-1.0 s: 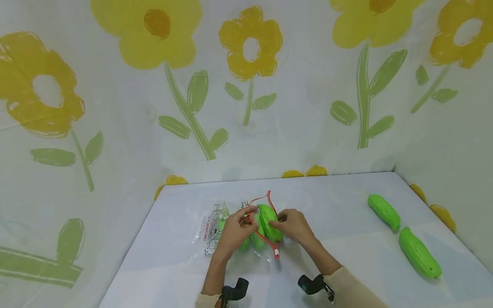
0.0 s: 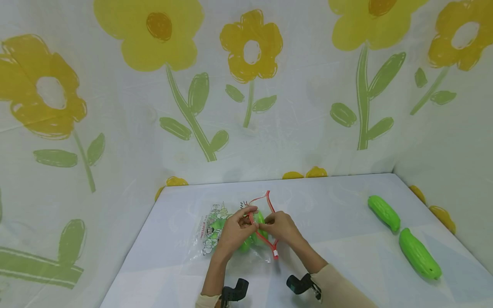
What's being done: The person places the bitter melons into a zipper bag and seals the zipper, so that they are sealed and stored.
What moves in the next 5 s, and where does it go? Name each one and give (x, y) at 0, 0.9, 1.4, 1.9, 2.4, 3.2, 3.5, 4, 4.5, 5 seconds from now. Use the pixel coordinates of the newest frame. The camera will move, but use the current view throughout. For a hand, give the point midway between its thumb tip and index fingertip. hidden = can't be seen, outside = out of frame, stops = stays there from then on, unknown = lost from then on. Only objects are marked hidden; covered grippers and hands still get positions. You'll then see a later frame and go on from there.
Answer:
green bitter melon: (420, 254) (420, 254) (420, 254) (420, 254) (420, 254) (418, 255) (414, 250) (391, 239) (363, 229) (336, 226)
right hand: (259, 226) (292, 226) (333, 227) (376, 231) (407, 239) (416, 249) (412, 245) (388, 235) (361, 227) (333, 223)

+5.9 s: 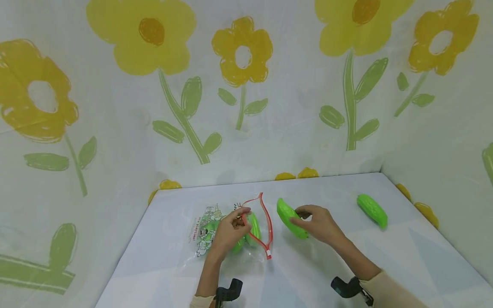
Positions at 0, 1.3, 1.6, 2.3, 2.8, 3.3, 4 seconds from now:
green bitter melon: (292, 219) (266, 223) (261, 224) (257, 227) stops
right hand: (290, 218) (264, 222) (260, 222) (253, 225) (249, 227) (256, 227) (311, 211)

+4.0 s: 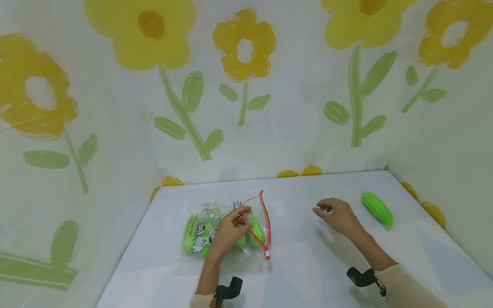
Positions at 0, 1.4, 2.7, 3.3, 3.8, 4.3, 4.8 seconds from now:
green bitter melon: (377, 209) (378, 208) (338, 209) (303, 218) (280, 223) (267, 225) (262, 227)
right hand: (314, 209) (379, 207) (336, 209) (301, 217) (278, 223) (267, 226) (263, 227)

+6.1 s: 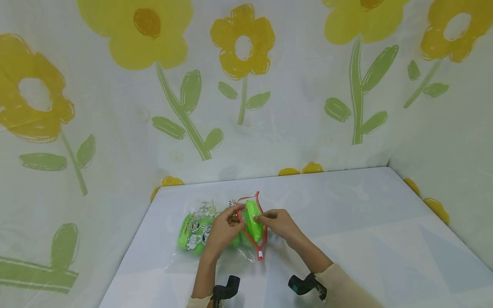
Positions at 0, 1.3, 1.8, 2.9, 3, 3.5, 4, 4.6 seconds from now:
left hand: (244, 215) (242, 214) (242, 214) (242, 215) (242, 215) (231, 215) (249, 284) unknown
right hand: (254, 220) (241, 224) (241, 229) (259, 224) (262, 219) (261, 201) (265, 202) unknown

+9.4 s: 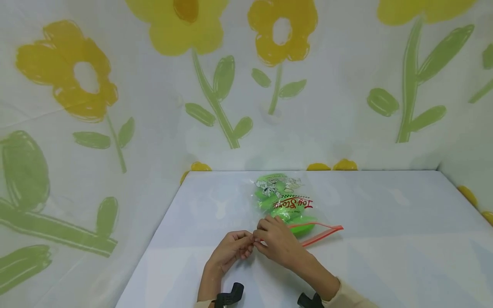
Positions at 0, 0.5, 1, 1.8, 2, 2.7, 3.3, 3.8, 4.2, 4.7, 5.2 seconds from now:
right hand: (252, 244) (255, 243) (257, 243) (255, 245) (254, 245) (256, 243) (260, 242) (258, 242) (258, 243) (258, 245) (262, 246)

